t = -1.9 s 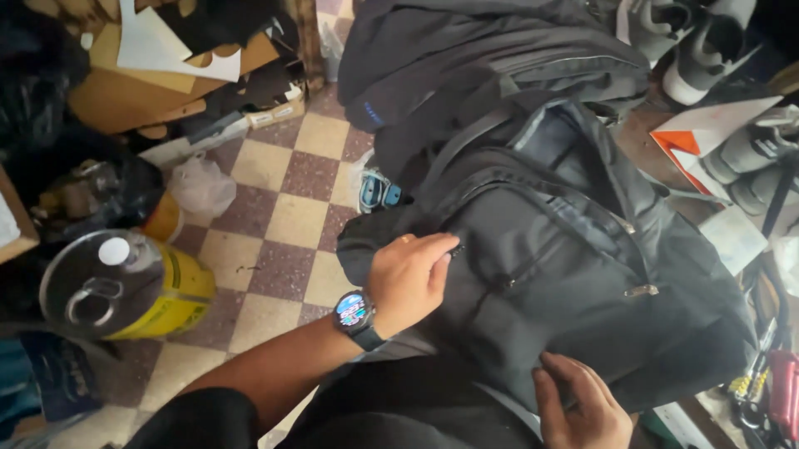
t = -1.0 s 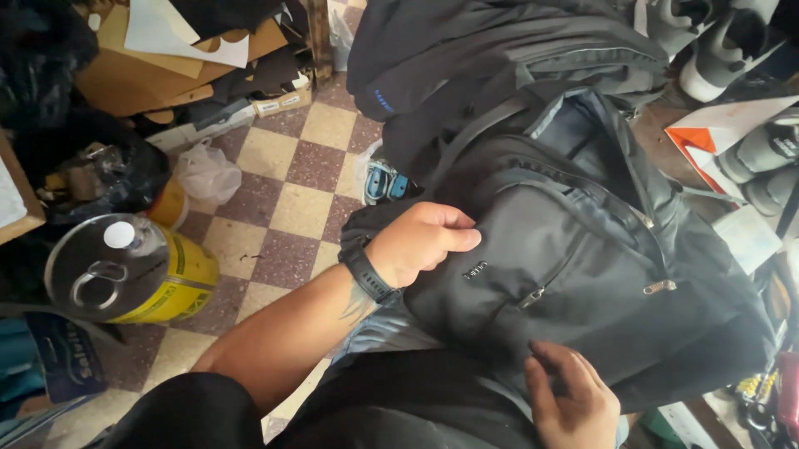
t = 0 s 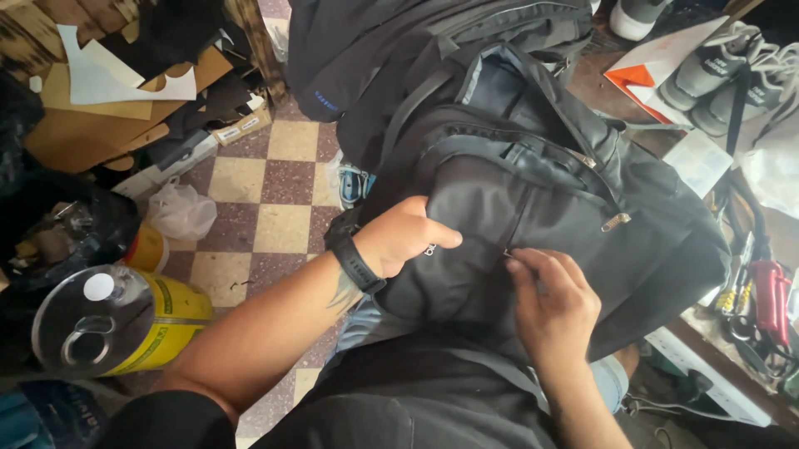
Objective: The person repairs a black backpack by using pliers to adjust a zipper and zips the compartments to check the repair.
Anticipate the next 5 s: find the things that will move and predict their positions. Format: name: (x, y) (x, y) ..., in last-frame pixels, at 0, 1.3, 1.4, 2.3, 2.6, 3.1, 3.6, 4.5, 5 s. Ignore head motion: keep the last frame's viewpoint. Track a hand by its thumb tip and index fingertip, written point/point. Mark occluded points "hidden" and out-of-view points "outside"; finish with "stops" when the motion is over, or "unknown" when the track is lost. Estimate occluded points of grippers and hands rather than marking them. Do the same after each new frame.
black backpack: (543, 206) (539, 213) (540, 212) (531, 217) (529, 215) (527, 209) (534, 206) (543, 208) (544, 211)
left hand: (457, 241)/(454, 235) (544, 181)/(513, 177) (547, 181)/(516, 176) (539, 173)/(514, 162) (526, 183)/(523, 149) (413, 286)/(374, 232) (445, 267)/(444, 254) (446, 249)/(448, 247) (468, 267)/(409, 187)
right hand: (517, 259)/(517, 256) (505, 270)/(503, 269) (503, 271)/(500, 271) (446, 336)/(444, 328) (452, 331)/(450, 322) (460, 312)/(459, 295) (494, 287)/(484, 263) (481, 301)/(474, 279) (456, 312)/(457, 278)

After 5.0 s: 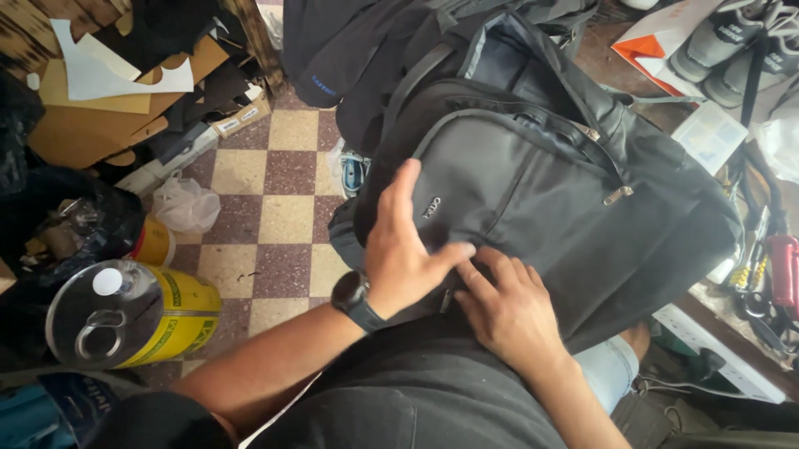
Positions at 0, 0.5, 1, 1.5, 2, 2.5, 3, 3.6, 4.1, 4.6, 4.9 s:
black backpack: (549, 185) (548, 186) (550, 186) (551, 187) (549, 186) (553, 188) (551, 187) (552, 185) (554, 183) (550, 189) (532, 194)
left hand: (471, 245)/(408, 165) (461, 261)/(440, 189) (446, 251)/(446, 217) (448, 245)/(444, 228) (444, 236)/(445, 235) (449, 242)/(451, 240) (453, 244)/(454, 243) (454, 246)/(455, 245) (444, 210)/(445, 152) (452, 210)/(450, 167) (465, 158)/(462, 109)
right hand: (460, 292)/(461, 258) (496, 281)/(485, 266) (478, 291)/(467, 274) (473, 297)/(463, 274) (474, 296)/(469, 271) (481, 268)/(481, 231) (500, 248)/(499, 236) (502, 252)/(496, 237) (486, 267)/(485, 248) (545, 240)/(565, 209) (615, 209)/(640, 215)

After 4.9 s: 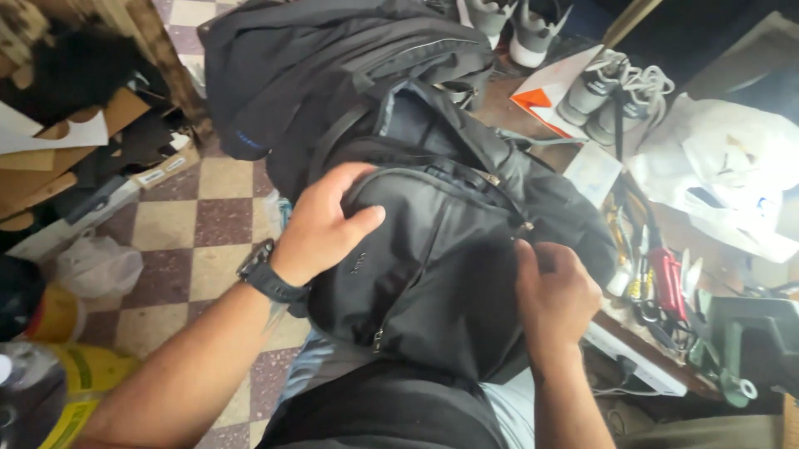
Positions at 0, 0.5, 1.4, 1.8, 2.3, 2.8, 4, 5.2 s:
black backpack: (449, 237) (451, 234) (461, 225) (464, 226) (452, 233) stops
left hand: (383, 210)/(376, 166) (471, 216)/(492, 188) (509, 222)/(524, 210) (513, 224)/(527, 218) (507, 222)/(521, 223) (510, 220)/(519, 222) (509, 229)/(509, 220) (515, 219)/(524, 214)
right hand: (522, 244)/(543, 247) (517, 241)/(536, 236) (541, 233)/(543, 232) (538, 231)/(533, 238) (533, 231)/(524, 236) (526, 235)/(524, 241) (531, 233)/(530, 238) (528, 231)/(530, 234)

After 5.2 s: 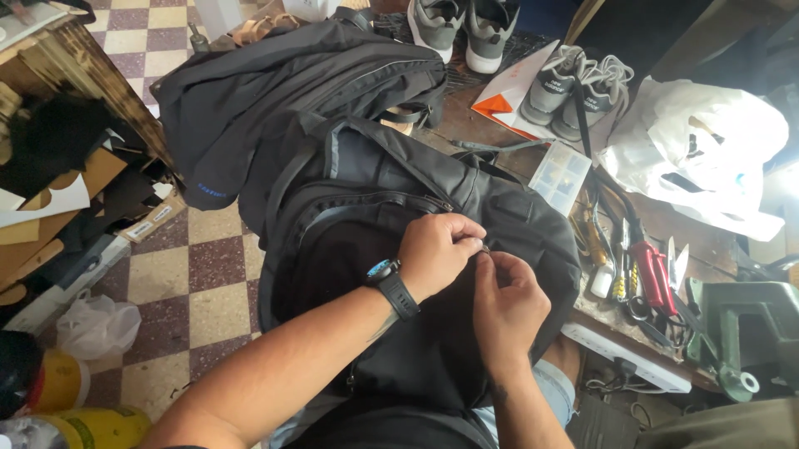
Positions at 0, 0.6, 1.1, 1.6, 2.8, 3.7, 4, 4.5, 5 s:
right hand: (487, 254)/(491, 255) (487, 255)/(489, 257) (486, 256)/(486, 259) (483, 260)/(478, 264) (486, 256)/(486, 257) (491, 256)/(490, 258) (488, 261)/(492, 260) (492, 279)/(496, 270) (488, 258)/(501, 245)

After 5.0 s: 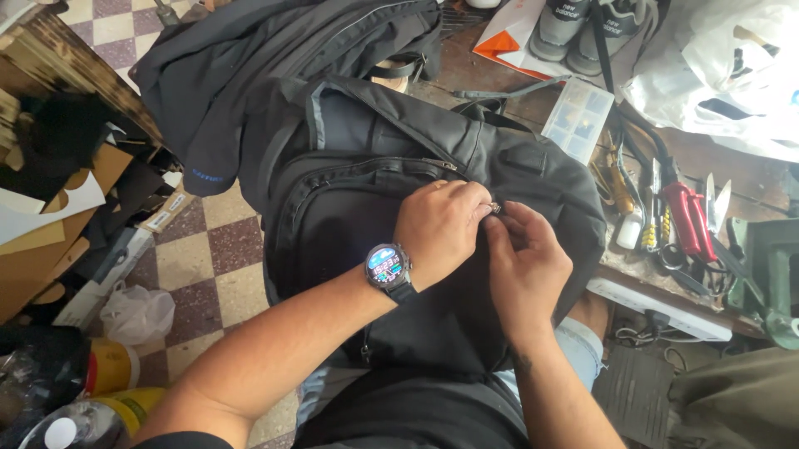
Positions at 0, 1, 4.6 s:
black backpack: (427, 227) (424, 227) (513, 247)
left hand: (487, 204)/(487, 203) (487, 202)/(476, 207) (467, 212)/(486, 195)
right hand: (495, 218)/(509, 202) (497, 216)/(498, 212) (531, 226)/(524, 220)

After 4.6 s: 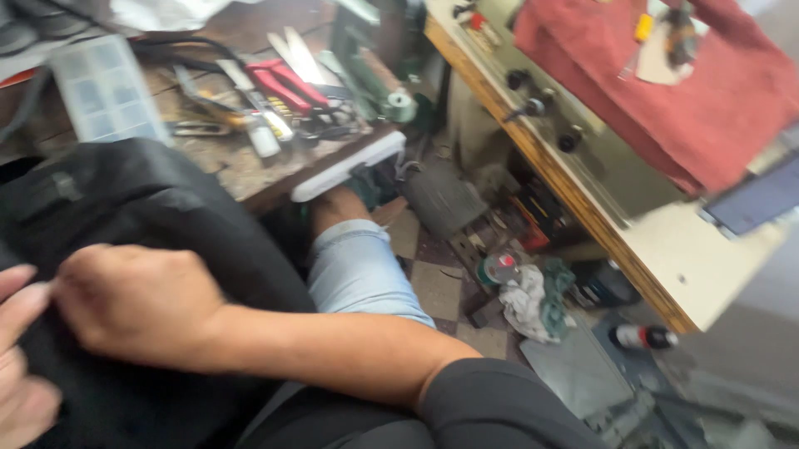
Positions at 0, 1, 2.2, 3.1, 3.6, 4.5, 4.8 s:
black backpack: (125, 299) (40, 385) (7, 407) outside outside outside outside
metal zipper slider with pull tab: hidden (36, 313) hidden (201, 245) (122, 69) (83, 91) (83, 91)
left hand: (25, 331)/(37, 284) (52, 293)/(49, 277) (43, 313)/(62, 296) outside unknown
right hand: (64, 293)/(71, 284) (76, 292)/(88, 289) (89, 298)/(79, 299) (226, 251)/(219, 254) (125, 86)/(119, 84) (66, 196)/(70, 188) (183, 187)/(186, 165)

